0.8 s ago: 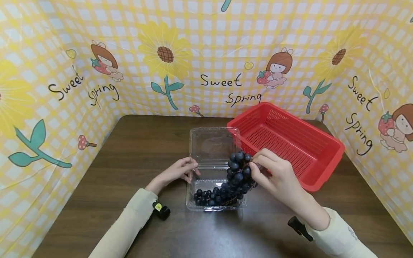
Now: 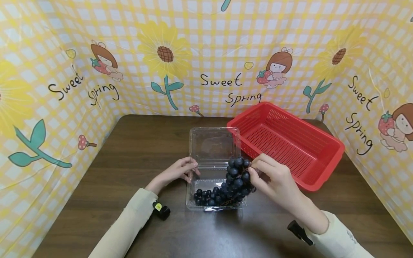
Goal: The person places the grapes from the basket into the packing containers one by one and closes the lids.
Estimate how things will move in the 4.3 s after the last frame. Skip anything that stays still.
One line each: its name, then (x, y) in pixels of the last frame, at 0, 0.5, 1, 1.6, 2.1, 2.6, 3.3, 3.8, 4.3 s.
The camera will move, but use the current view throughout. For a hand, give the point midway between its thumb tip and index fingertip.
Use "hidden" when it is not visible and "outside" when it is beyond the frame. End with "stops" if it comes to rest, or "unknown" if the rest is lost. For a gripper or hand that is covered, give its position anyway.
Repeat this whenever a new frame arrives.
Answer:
bunch of dark grapes: (238, 178) (237, 178) (237, 176) (237, 173) (238, 171) (235, 171) (232, 171) stops
right hand: (241, 171) (241, 171) (242, 168) (243, 165) (242, 162) (238, 164) (233, 166) (232, 168) (230, 169)

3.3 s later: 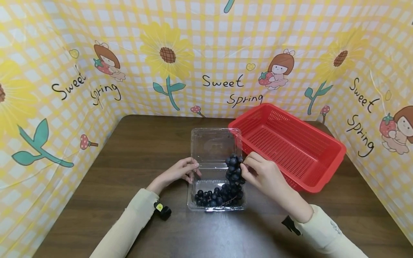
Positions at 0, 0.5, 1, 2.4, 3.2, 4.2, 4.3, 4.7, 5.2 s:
bunch of dark grapes: (234, 172) (234, 172) (231, 173) (225, 174) (222, 176) (218, 178) (217, 178) stops
right hand: (235, 167) (234, 168) (232, 169) (226, 172) (224, 175) (219, 178) (219, 178) (218, 178) (216, 179)

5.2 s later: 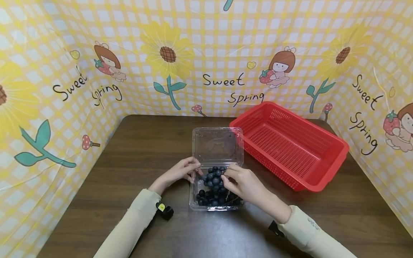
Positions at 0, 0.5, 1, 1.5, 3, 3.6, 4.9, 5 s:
right hand: (217, 178) (214, 180) (213, 181) (211, 183) (209, 187) (206, 188) stops

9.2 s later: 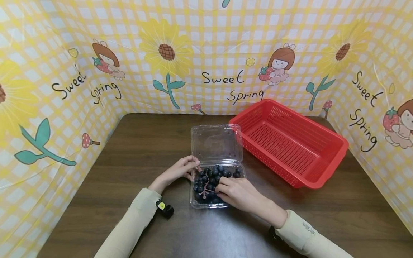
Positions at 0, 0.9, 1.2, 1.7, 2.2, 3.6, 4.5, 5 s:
right hand: (210, 192) (210, 193) (211, 193) (212, 192) (214, 189) (220, 176) (224, 171) (225, 168)

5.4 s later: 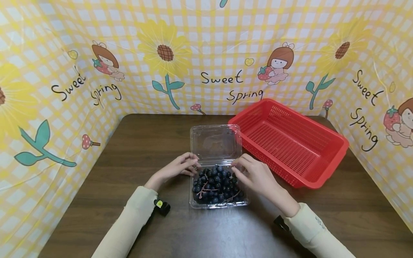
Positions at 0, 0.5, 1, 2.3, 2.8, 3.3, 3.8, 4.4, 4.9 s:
left hand: (190, 159) (189, 156) (186, 152) (181, 142) (181, 141) (181, 139) (183, 138) (185, 136) (185, 134)
right hand: (226, 167) (226, 164) (227, 161) (229, 153) (231, 149) (233, 145) (233, 143) (235, 138) (234, 134)

